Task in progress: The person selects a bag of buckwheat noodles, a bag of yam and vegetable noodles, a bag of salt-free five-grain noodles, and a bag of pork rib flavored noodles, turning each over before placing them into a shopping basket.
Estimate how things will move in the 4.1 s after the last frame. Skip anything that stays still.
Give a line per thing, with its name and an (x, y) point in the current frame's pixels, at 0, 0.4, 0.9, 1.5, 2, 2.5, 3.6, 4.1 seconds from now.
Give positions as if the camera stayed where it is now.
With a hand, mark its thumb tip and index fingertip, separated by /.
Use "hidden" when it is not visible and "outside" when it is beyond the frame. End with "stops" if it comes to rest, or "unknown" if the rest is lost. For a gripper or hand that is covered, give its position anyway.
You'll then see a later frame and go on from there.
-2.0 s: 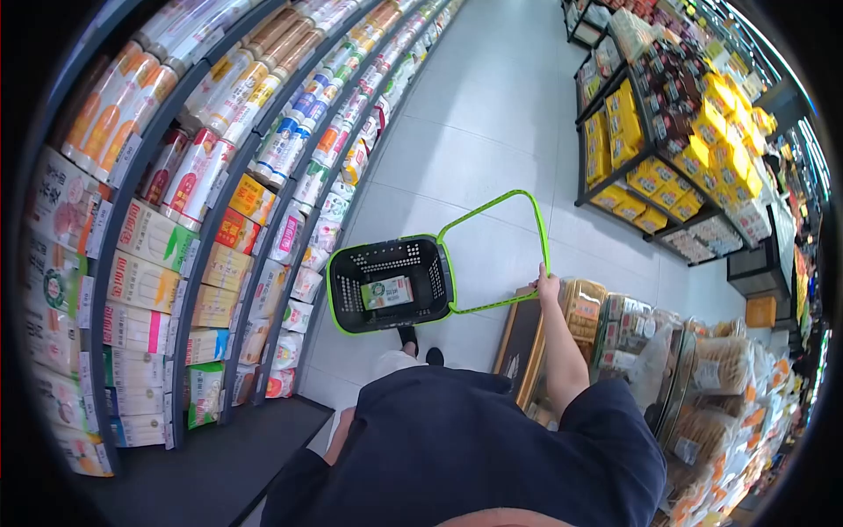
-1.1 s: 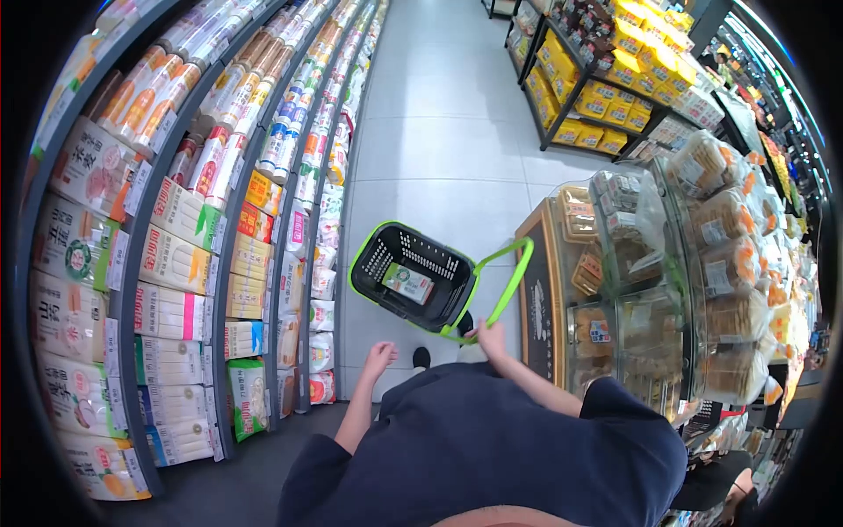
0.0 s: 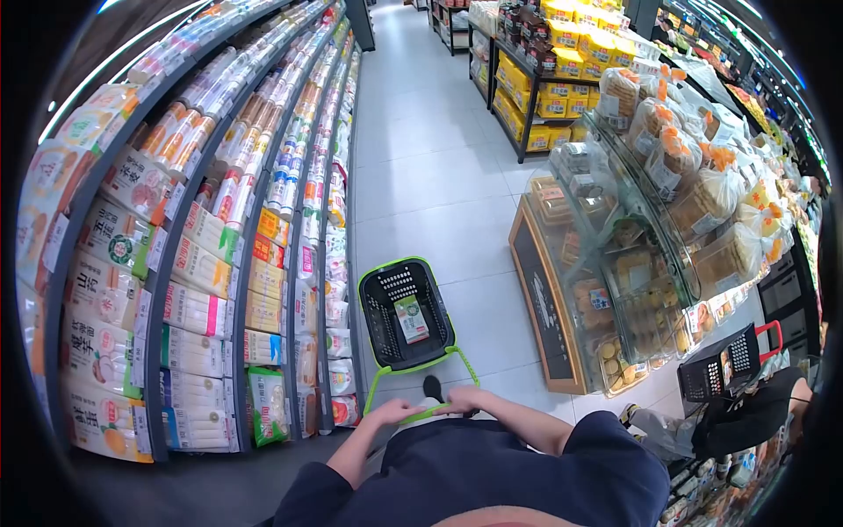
black shopping basket with green handle: (407, 315) (389, 313) (374, 304) (366, 276) (375, 220) (367, 178) (352, 111) (351, 92)
left hand: (424, 405)/(413, 414) (415, 388)/(403, 405) (374, 378)/(359, 394) (381, 369)/(366, 371) (378, 312)/(363, 319) (377, 242)/(365, 255) (341, 152)/(331, 165) (341, 121)/(336, 131)
right hand: (436, 415)/(459, 410) (422, 402)/(446, 395) (396, 383)/(426, 378) (405, 363)/(436, 363) (398, 301)/(423, 302) (395, 234)/(418, 236) (353, 143)/(370, 148) (353, 112)/(369, 117)

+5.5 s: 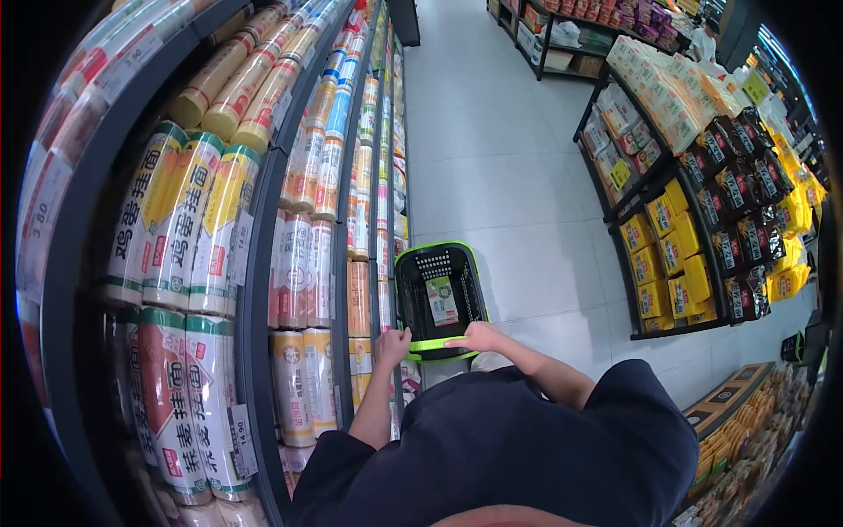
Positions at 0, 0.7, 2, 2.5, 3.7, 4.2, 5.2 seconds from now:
black shopping basket with green handle: (440, 296) (428, 326) (426, 241) (427, 188) (422, 111) (429, 96) (428, 94)
left hand: (409, 329)/(403, 340) (411, 387)/(406, 395) (406, 314)/(403, 325) (406, 252)/(404, 262) (407, 143)/(404, 150) (403, 114)/(400, 121) (433, 112)/(429, 117)
right hand: (449, 346)/(479, 346) (452, 409)/(477, 408) (444, 332)/(472, 333) (440, 261)/(463, 264) (433, 140)/(449, 146) (498, 120)/(501, 126) (531, 87)/(532, 92)

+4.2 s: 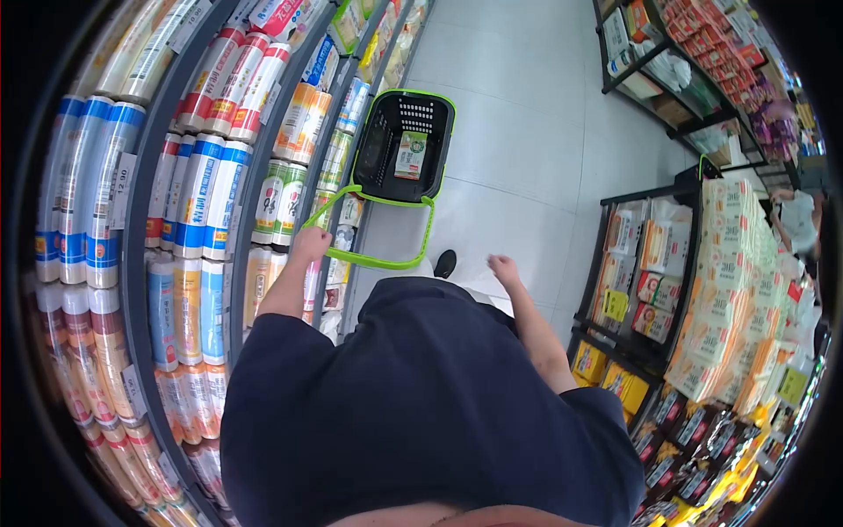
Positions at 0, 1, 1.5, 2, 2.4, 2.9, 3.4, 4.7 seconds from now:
black shopping basket with green handle: (404, 148) (419, 106) stops
red and white bag of multigrain noodles: (279, 14) (279, 14) (279, 14) (290, 19) (288, 9) (337, 6) (406, 1) (428, 1)
left hand: (328, 236)/(323, 241) (401, 180)/(394, 182) (288, 7)/(266, 15) (290, 6)/(274, 19) outside/(270, 6) outside outside outside/(416, 1)
right hand: (490, 256)/(489, 263) (576, 215)/(572, 219) (570, 136)/(566, 142) (582, 104)/(580, 108) (567, 60)/(567, 65) (492, 11)/(491, 20) outside outside

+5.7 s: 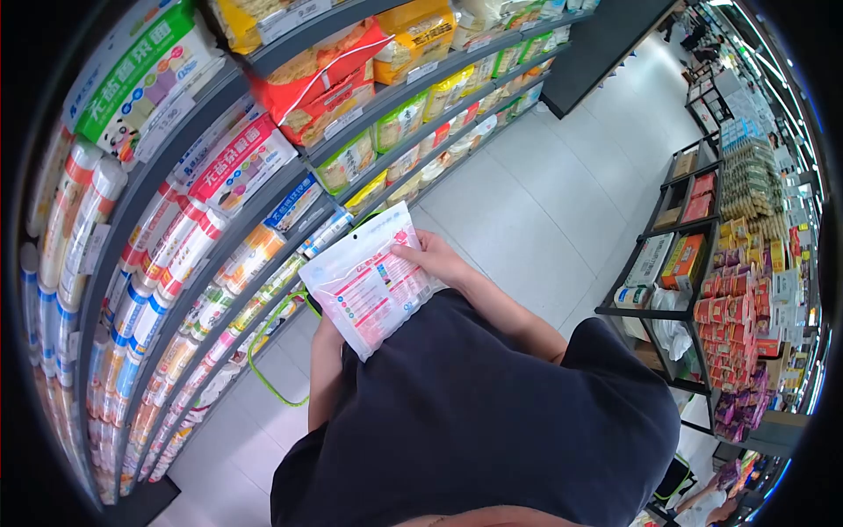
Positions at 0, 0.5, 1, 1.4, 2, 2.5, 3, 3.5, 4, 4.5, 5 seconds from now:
red and white bag of multigrain noodles: (373, 279) (374, 258) (374, 292) (392, 284) (404, 259) (388, 270) stops
left hand: (324, 281)/(353, 273) (325, 254)/(338, 250) (356, 240)/(382, 238) (358, 285)/(369, 287) (417, 319)/(394, 322) (410, 313)/(395, 310) (402, 313)/(392, 308) (407, 314)/(397, 313) (369, 257)/(368, 258) (114, 140)/(89, 139) unknown
right hand: (394, 250)/(387, 245) (416, 217)/(401, 232) (400, 244)/(377, 219) (411, 257)/(412, 255) (406, 257)/(408, 261) (387, 267)/(387, 268) (391, 271)/(392, 273) (398, 278)/(397, 279) (491, 297)/(491, 301) (487, 294)/(485, 295) (499, 291)/(497, 294)

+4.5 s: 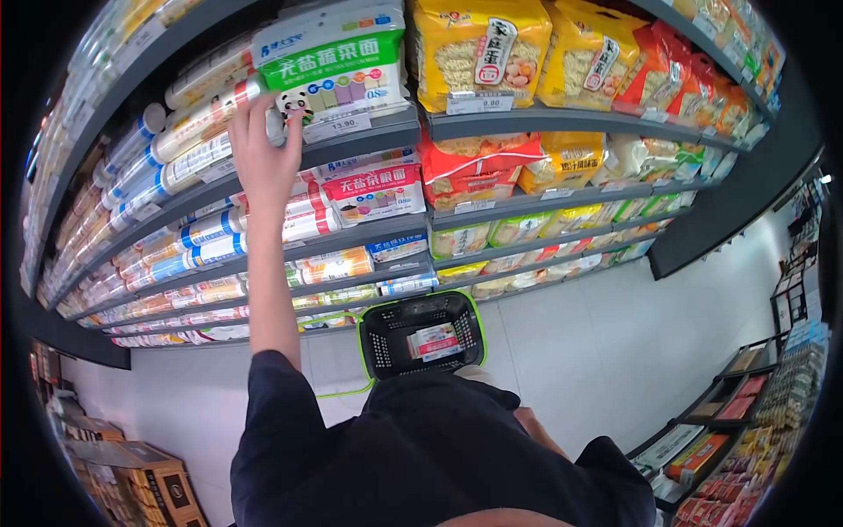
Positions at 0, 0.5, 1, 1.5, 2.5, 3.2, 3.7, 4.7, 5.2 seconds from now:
green and white bag of vegetable noodles: (332, 71) (342, 72) (345, 71) (422, 373) (427, 334) (431, 340) (440, 349) (435, 338) (442, 369)
left hand: (299, 114)/(278, 96) (307, 84)/(296, 25) (271, 122)/(251, 80) (391, 390)/(393, 349) (392, 358)/(392, 350) (359, 337)/(383, 338) (397, 351)/(402, 338) (379, 344)/(412, 342) (392, 361)/(400, 351)
right hand: (511, 410)/(509, 410) (522, 413)/(519, 414) (509, 391)/(508, 390) (492, 347)/(451, 336) (446, 341)/(441, 349) (434, 361)/(432, 370) (453, 352)/(438, 353) (446, 353)/(449, 343) (445, 378)/(445, 372)

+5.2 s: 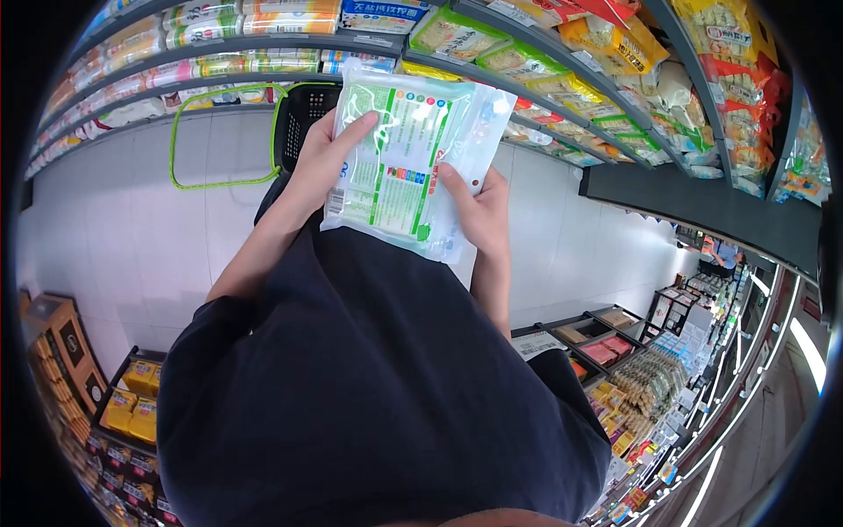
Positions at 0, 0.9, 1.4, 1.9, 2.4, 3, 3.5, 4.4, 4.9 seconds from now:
green and white bag of vegetable noodles: (415, 161) (422, 302) (406, 291) (336, 189) (357, 147) (358, 148) (354, 142) (355, 134) (355, 134)
left hand: (374, 119)/(381, 112) (434, 284)/(425, 265) (396, 260)/(401, 263) (318, 151)/(342, 163) (293, 184)/(301, 197) (329, 204)/(322, 199) (330, 194)/(322, 200) (339, 220)/(333, 214) (330, 222)/(327, 218)
right hand: (444, 169)/(441, 161) (491, 275)/(471, 274) (462, 298)/(443, 276) (391, 200)/(351, 184) (359, 142)/(367, 145) (365, 140)/(369, 141) (367, 139)/(365, 140) (360, 158)/(358, 163) (431, 202)/(427, 205)

